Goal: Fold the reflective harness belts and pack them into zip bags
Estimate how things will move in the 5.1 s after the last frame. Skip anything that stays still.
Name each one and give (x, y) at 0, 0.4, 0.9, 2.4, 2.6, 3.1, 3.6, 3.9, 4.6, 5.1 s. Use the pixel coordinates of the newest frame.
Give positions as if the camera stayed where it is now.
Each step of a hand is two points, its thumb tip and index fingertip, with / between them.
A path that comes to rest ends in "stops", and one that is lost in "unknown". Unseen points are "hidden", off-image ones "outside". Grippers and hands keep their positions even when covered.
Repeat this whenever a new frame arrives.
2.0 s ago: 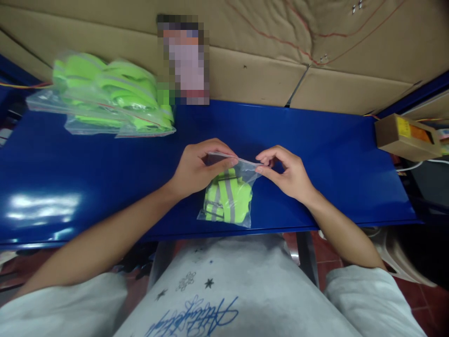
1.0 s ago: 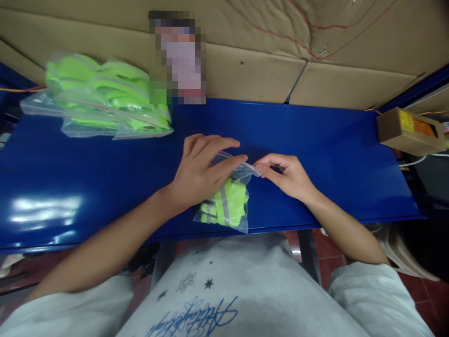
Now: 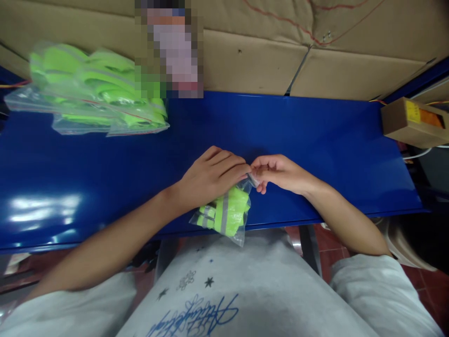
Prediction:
clear zip bag: (224, 204) (225, 206) (225, 207) (225, 209) (225, 208) (227, 207) (227, 209) (228, 210) (229, 215) (228, 217)
neon reflective harness belt: (224, 211) (225, 213) (225, 214) (226, 217) (226, 217) (228, 214) (226, 217) (226, 218) (227, 222) (227, 224)
left hand: (241, 174)/(248, 174) (244, 180)/(242, 185) (247, 183)/(243, 186) (244, 179)/(247, 182) (245, 180)/(246, 177) (245, 177)/(245, 173) (246, 179)/(247, 164) (248, 181)/(250, 168) (248, 183)/(250, 177) (246, 184)/(248, 185)
right hand: (251, 177)/(251, 177) (249, 194)/(251, 189) (249, 188)/(250, 191) (251, 181)/(252, 187) (254, 174)/(251, 175) (255, 187)/(249, 182) (260, 182)/(257, 182) (256, 187)/(251, 180) (255, 179)/(255, 183) (252, 178)/(261, 187)

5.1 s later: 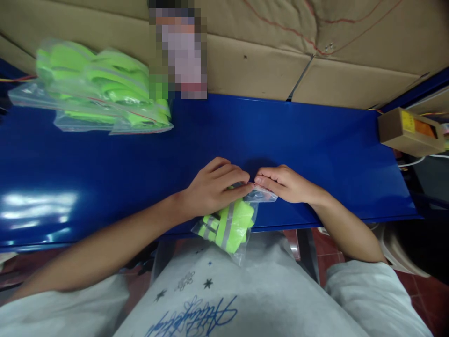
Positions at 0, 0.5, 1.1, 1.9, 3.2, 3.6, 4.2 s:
clear zip bag: (229, 219) (228, 219) (229, 218) (233, 226) (159, 83) (20, 63) (12, 40)
neon reflective harness belt: (228, 226) (227, 224) (228, 224) (231, 232) (155, 77) (46, 64) (10, 18)
left hand: (248, 187)/(250, 187) (244, 180)/(247, 184) (245, 181)/(247, 186) (252, 198)/(254, 197) (128, 82)/(124, 95) (18, 70)/outside outside
right hand: (254, 181)/(262, 190) (253, 188)/(256, 185) (251, 183)/(253, 184) (247, 181)/(249, 185) (288, 144)/(271, 147) (266, 156)/(253, 162) (253, 172)/(246, 176)

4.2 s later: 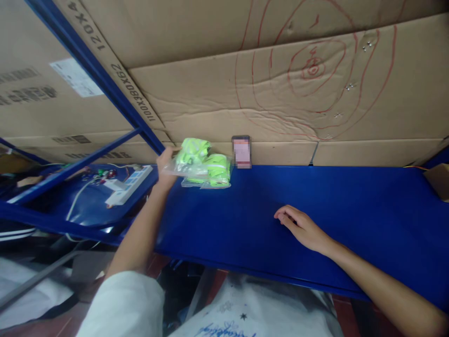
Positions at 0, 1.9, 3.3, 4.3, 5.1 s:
clear zip bag: (189, 157) (231, 187) (388, 155) (267, 203) (267, 207)
neon reflective harness belt: (192, 152) (231, 184) (382, 159) (266, 197) (264, 202)
pile of bagged reflective belts: (212, 173) (241, 199) (376, 176) stops
left hand: (185, 158)/(184, 151) (224, 199)/(218, 190) (260, 196)/(262, 199) (271, 216)/(266, 219) (265, 207)/(262, 214)
right hand: (279, 215)/(276, 220) (255, 194)/(260, 186) (419, 131)/(414, 135) (266, 213)/(273, 212) (270, 212)/(277, 221)

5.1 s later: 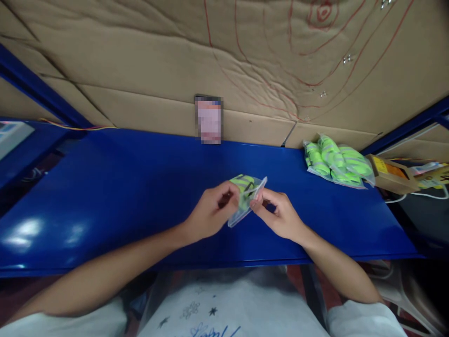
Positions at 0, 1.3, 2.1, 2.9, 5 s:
clear zip bag: (246, 197) (244, 189) (248, 185) (234, 178) hidden
neon reflective harness belt: (242, 190) (240, 190) (244, 185) (262, 179) (275, 152)
left hand: (244, 197)/(239, 205) (235, 201)/(249, 179) (231, 197)/(244, 170) (217, 189)/(225, 178) unknown
right hand: (249, 203)/(255, 212) (247, 201)/(251, 191) (258, 186)/(257, 184) (279, 178)/(287, 178) (348, 173)/(355, 162)

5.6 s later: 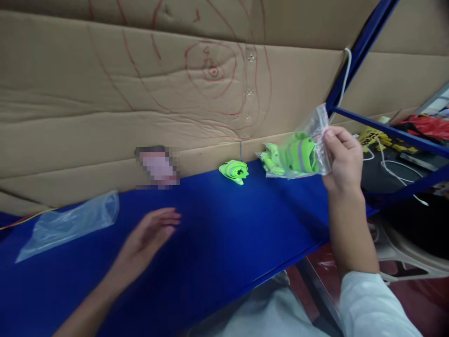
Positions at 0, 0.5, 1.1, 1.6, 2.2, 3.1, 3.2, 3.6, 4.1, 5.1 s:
clear zip bag: (306, 150) (190, 223) (182, 238) (184, 238) (187, 241) (201, 229) (202, 232) (202, 230) (208, 237) (176, 214)
neon reflective harness belt: (302, 154) (179, 225) (169, 236) (171, 235) (172, 238) (195, 234) (196, 235) (197, 234) (198, 243) (220, 202)
left hand: (171, 226)/(174, 209) (175, 219)/(169, 207) (213, 247)/(206, 251) (203, 248)/(204, 254) (208, 252)/(210, 261) (203, 246)/(194, 219) (203, 249)/(196, 222) (205, 246)/(200, 225) (208, 248)/(209, 225) (172, 229)/(166, 205)
right hand: (318, 133)/(316, 136) (218, 217)/(219, 217) (205, 245)/(213, 245) (204, 247)/(214, 249) (204, 251)/(214, 258) (217, 230)/(226, 223) (215, 233)/(223, 226) (213, 238)/(221, 230) (213, 249)/(212, 239) (233, 198)/(245, 201)

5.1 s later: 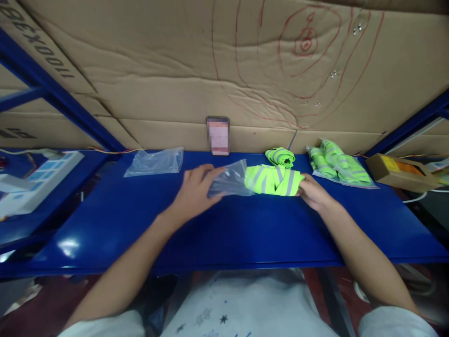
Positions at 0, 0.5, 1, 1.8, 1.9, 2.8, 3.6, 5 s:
clear zip bag: (228, 180) (159, 157) (163, 155) (160, 158) stops
zip bag with reflective belt: hidden hidden (348, 155) (242, 181) (242, 184) (246, 197) (249, 196) (252, 195)
left hand: (221, 191)/(223, 169) (161, 166)/(154, 147) (170, 162)/(165, 145) (227, 172)/(240, 171) (229, 172)/(239, 171) (256, 211)/(249, 219) (246, 214)/(247, 178) (252, 204)/(243, 180)
right hand: (281, 183)/(290, 190) (309, 163)/(305, 157) (359, 155)/(362, 152) (272, 192)/(272, 190) (270, 193)/(270, 196) (256, 211)/(259, 214) (265, 197)/(274, 202) (260, 203)/(264, 196)

